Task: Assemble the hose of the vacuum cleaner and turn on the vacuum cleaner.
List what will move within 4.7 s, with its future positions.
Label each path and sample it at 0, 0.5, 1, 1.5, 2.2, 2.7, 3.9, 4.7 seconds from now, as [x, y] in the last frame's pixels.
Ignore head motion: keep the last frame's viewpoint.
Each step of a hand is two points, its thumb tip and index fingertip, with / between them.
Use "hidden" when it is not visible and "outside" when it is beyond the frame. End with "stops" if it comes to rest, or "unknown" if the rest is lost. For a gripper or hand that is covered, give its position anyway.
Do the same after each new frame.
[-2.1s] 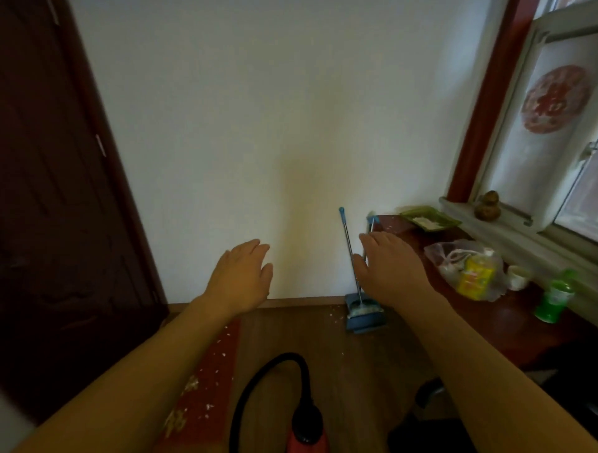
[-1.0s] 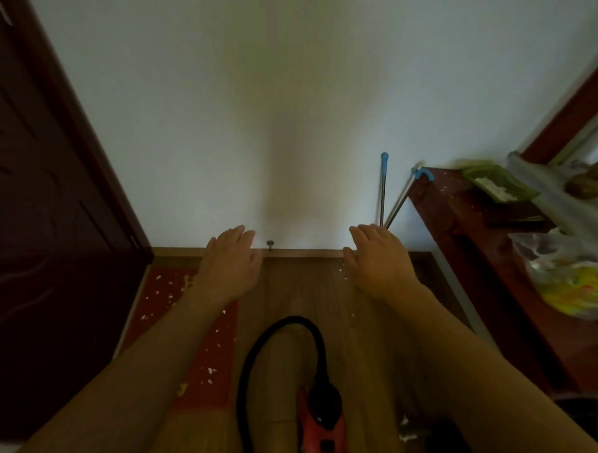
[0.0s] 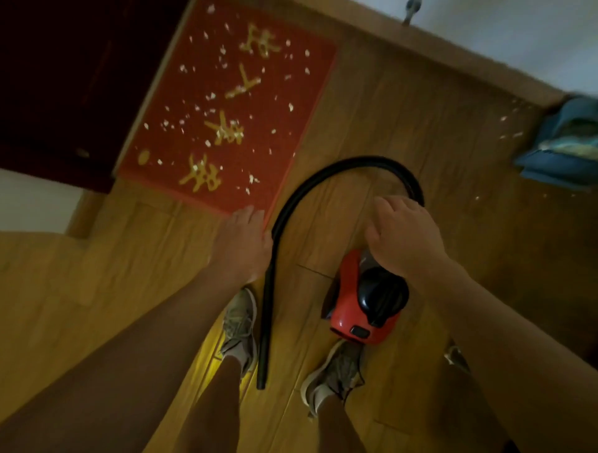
black vacuum hose with nozzle tube: [280, 224] [280, 224] [278, 242] [283, 246] [303, 229] [326, 220] [270, 219] [320, 312]
left hand: [266, 229]/[258, 208] [267, 260]/[261, 249] [279, 262]/[262, 243] [285, 260]/[273, 245] [311, 248]/[307, 230] [321, 236]/[323, 217] [285, 214]/[266, 206] [318, 267]/[298, 242]
right hand: [372, 220]/[376, 208] [325, 255]/[328, 247] [318, 256]/[321, 248] [318, 256]/[323, 245] [320, 235]/[313, 210] [339, 231]/[337, 209] [308, 258]/[321, 251] [323, 324]/[328, 334]

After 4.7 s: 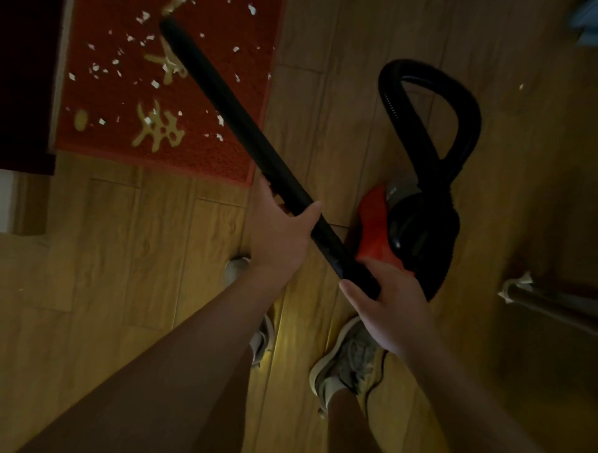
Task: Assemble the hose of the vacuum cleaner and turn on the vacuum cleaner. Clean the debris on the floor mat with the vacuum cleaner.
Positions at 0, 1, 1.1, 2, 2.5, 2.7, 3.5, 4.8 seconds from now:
black vacuum hose with nozzle tube: [325, 238] [378, 284] [378, 284] [374, 284] [378, 285] [377, 290] [371, 281] [263, 192]
left hand: [322, 198]/[284, 168] [372, 258]/[353, 241] [372, 259]/[355, 241] [367, 264]/[350, 247] [368, 264]/[357, 243] [371, 265]/[358, 244] [357, 234]/[331, 218] [254, 171]/[239, 165]
right hand: [343, 279]/[353, 293] [402, 293]/[401, 309] [401, 289]/[405, 309] [394, 279]/[401, 304] [396, 278]/[404, 307] [395, 292]/[394, 313] [375, 316]/[389, 327] [243, 211]/[261, 216]

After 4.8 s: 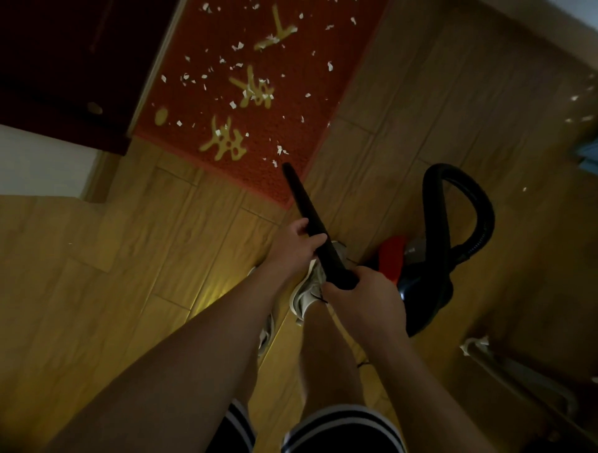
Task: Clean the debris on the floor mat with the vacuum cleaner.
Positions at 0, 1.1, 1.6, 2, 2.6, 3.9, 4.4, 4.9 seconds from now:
black vacuum hose with nozzle tube: [330, 260] [315, 212] [304, 203] [306, 201] [312, 195] [277, 165] [286, 152] [283, 127]
left hand: [322, 236]/[306, 220] [307, 195]/[295, 190] [297, 186]/[284, 183] [303, 180]/[288, 179] [309, 176]/[293, 173] [275, 147]/[265, 151] [276, 141]/[263, 142] [269, 123]/[260, 126]
right hand: [326, 282]/[335, 287] [309, 219]/[320, 226] [296, 205]/[307, 214] [297, 202]/[310, 214] [304, 200]/[316, 211] [267, 167]/[278, 174] [279, 149]/[289, 154] [277, 118]/[290, 125]

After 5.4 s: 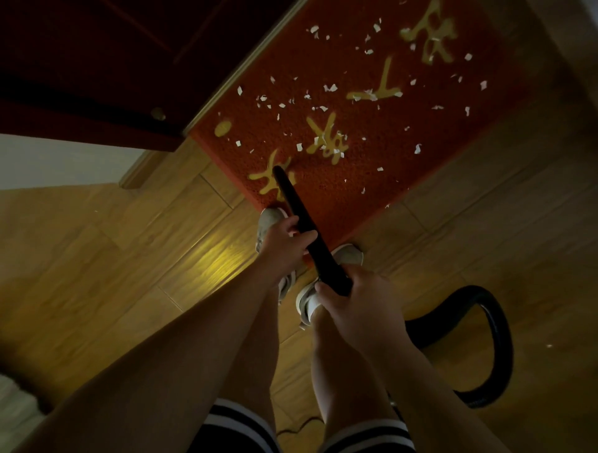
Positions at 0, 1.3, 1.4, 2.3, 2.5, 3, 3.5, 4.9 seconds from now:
black vacuum hose with nozzle tube: [323, 260] [287, 241] [285, 237] [266, 230] [260, 231] [259, 228] [277, 230] [230, 205]
left hand: [314, 230]/[302, 218] [282, 212]/[271, 196] [282, 208]/[271, 193] [263, 204]/[255, 192] [257, 203]/[249, 191] [257, 198]/[249, 185] [277, 201]/[270, 188] [229, 178]/[231, 169]
right hand: [317, 281]/[329, 289] [269, 258]/[283, 273] [266, 253]/[281, 269] [244, 245]/[260, 257] [237, 244]/[253, 256] [236, 244]/[250, 254] [256, 246]/[271, 261] [210, 218]/[221, 225]

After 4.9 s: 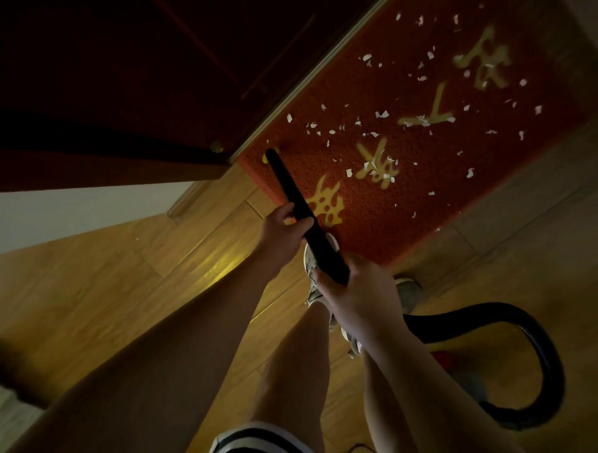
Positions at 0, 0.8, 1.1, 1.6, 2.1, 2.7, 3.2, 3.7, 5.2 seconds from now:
black vacuum hose with nozzle tube: [322, 250] [340, 227] [342, 223] [347, 224] [345, 223] [349, 229] [351, 229] [369, 235] [364, 219]
left hand: [310, 219]/[309, 208] [332, 191]/[319, 180] [330, 191]/[323, 179] [341, 188]/[330, 178] [332, 189]/[325, 176] [336, 197]/[327, 183] [338, 195]/[329, 183] [365, 199]/[345, 188] [361, 184]/[341, 171]
right hand: [314, 269]/[331, 278] [332, 241]/[347, 248] [332, 236]/[346, 241] [338, 239]/[347, 243] [336, 238]/[349, 241] [343, 245]/[359, 251] [343, 243]/[355, 249] [361, 251]/[373, 260] [358, 232]/[367, 242]

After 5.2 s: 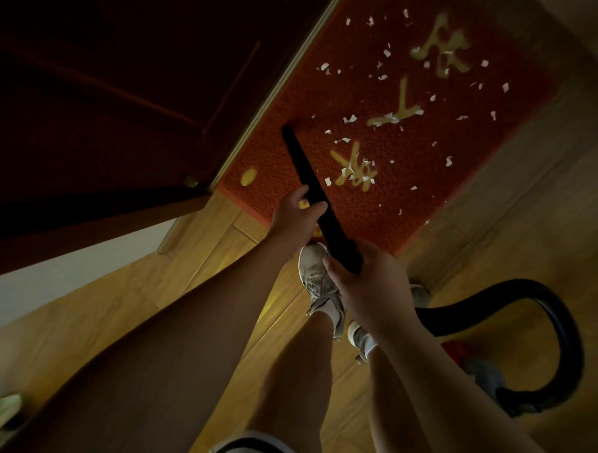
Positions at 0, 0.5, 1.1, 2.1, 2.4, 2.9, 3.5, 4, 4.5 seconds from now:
black vacuum hose with nozzle tube: [335, 237] [346, 262] [361, 283] [394, 300] [410, 309] [417, 304] [425, 310] [435, 315] [439, 331]
left hand: [328, 202]/[311, 188] [338, 226]/[322, 210] [348, 247]/[333, 229] [377, 265]/[360, 248] [403, 273]/[375, 252] [399, 264]/[381, 245] [406, 269]/[392, 252] [419, 274]/[400, 253] [424, 289]/[405, 263]
right hand: [326, 256]/[336, 264] [337, 283]/[353, 294] [355, 307]/[373, 323] [400, 328]/[417, 345] [417, 334]/[431, 353] [426, 330]/[439, 346] [434, 336]/[446, 353] [444, 343]/[453, 358] [452, 359]/[454, 372]

